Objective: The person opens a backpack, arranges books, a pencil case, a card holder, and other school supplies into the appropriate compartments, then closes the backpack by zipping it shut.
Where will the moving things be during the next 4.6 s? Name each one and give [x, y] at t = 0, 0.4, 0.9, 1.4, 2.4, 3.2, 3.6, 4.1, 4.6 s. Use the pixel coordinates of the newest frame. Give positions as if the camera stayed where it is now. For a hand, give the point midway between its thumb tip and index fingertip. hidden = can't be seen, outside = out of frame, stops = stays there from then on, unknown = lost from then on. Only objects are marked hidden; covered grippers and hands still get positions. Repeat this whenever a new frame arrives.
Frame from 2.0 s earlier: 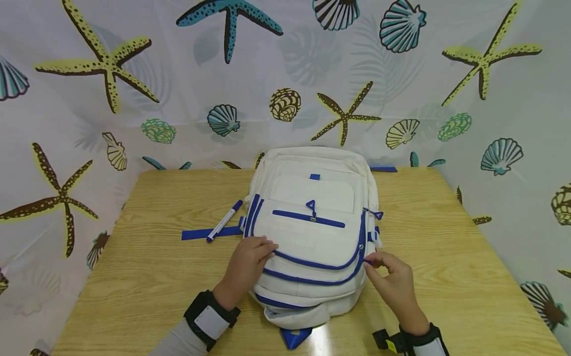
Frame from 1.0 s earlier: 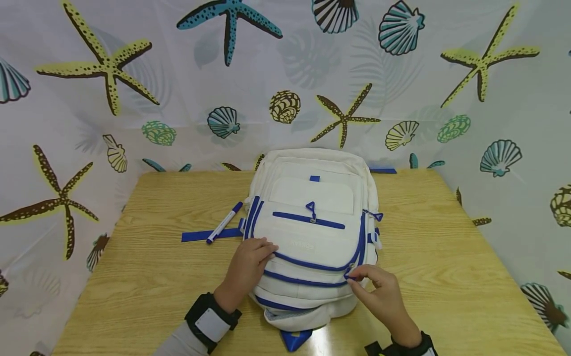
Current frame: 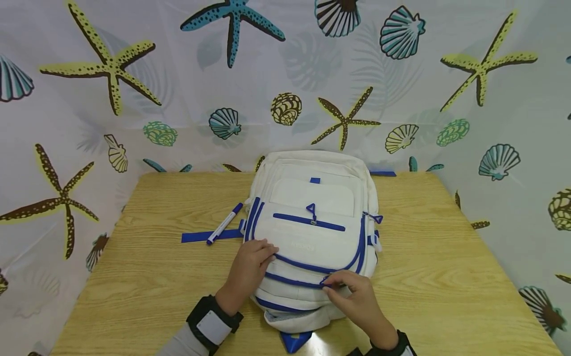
left hand: [279, 251] [279, 251] [279, 251] [295, 268] [300, 277] [311, 283] [309, 278] [304, 278] [302, 274]
right hand: [325, 283] [314, 283] [302, 283] [304, 282] [306, 281] [324, 269] [326, 267] stops

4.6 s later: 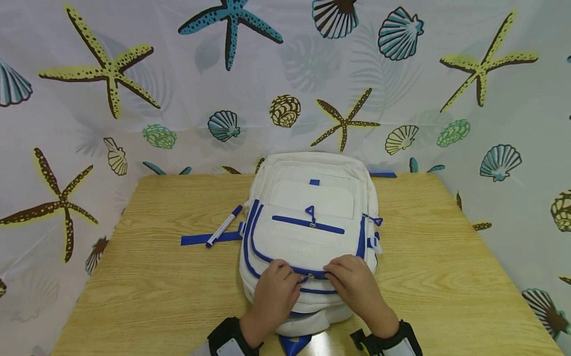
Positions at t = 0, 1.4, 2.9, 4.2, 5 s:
left hand: [301, 277] [280, 264] [247, 245] [250, 223] [257, 208]
right hand: [325, 268] [327, 260] [330, 253] [334, 248] [337, 247]

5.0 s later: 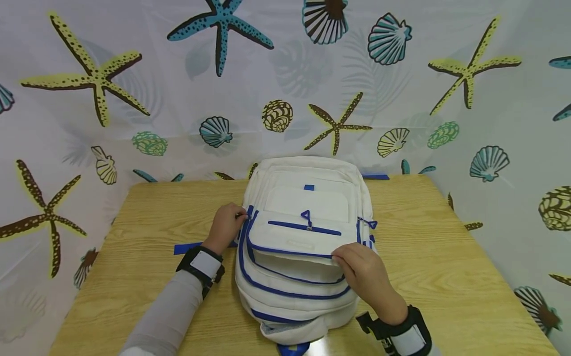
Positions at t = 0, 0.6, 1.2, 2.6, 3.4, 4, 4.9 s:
white marker with blue cap: hidden hidden [220, 230] [238, 256] [299, 238] [301, 238] hidden
left hand: [251, 213] [249, 211] [221, 230] [232, 254] [294, 233] [287, 241] [240, 225]
right hand: [332, 252] [334, 252] [334, 252] [334, 220] [336, 217] [336, 223] [330, 261]

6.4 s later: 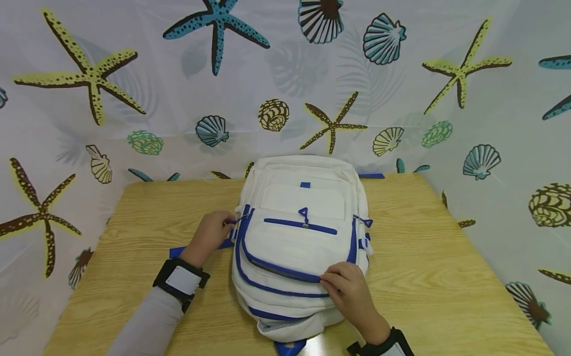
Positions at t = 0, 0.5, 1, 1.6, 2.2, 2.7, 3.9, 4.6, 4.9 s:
left hand: [239, 221] [241, 228] [240, 234] [238, 248] [246, 265] [256, 275] [282, 286] [298, 288] [298, 285]
right hand: [321, 275] [320, 275] [319, 276] [319, 277] [320, 277] [320, 278] [318, 277] [318, 275] [306, 277]

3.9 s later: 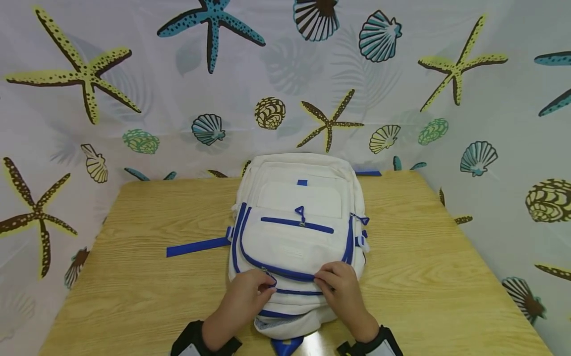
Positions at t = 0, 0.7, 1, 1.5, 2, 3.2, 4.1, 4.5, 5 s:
left hand: [279, 284] [294, 285] [294, 283] [292, 283] [283, 277] [272, 261] stops
right hand: [315, 275] [314, 272] [302, 275] [289, 278] [293, 276] [298, 278] [321, 279] [336, 279] [346, 273]

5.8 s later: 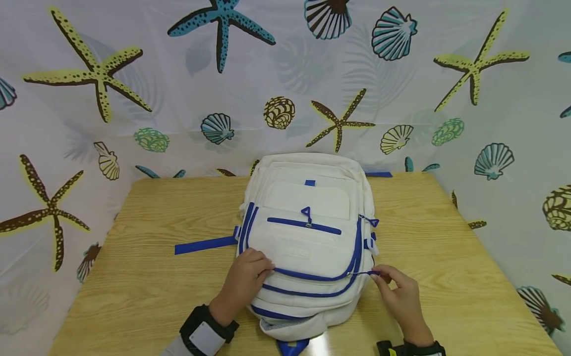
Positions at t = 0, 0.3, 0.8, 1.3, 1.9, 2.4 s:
right hand: [370, 269] [372, 263] [374, 252] [374, 240] [372, 223] [368, 217]

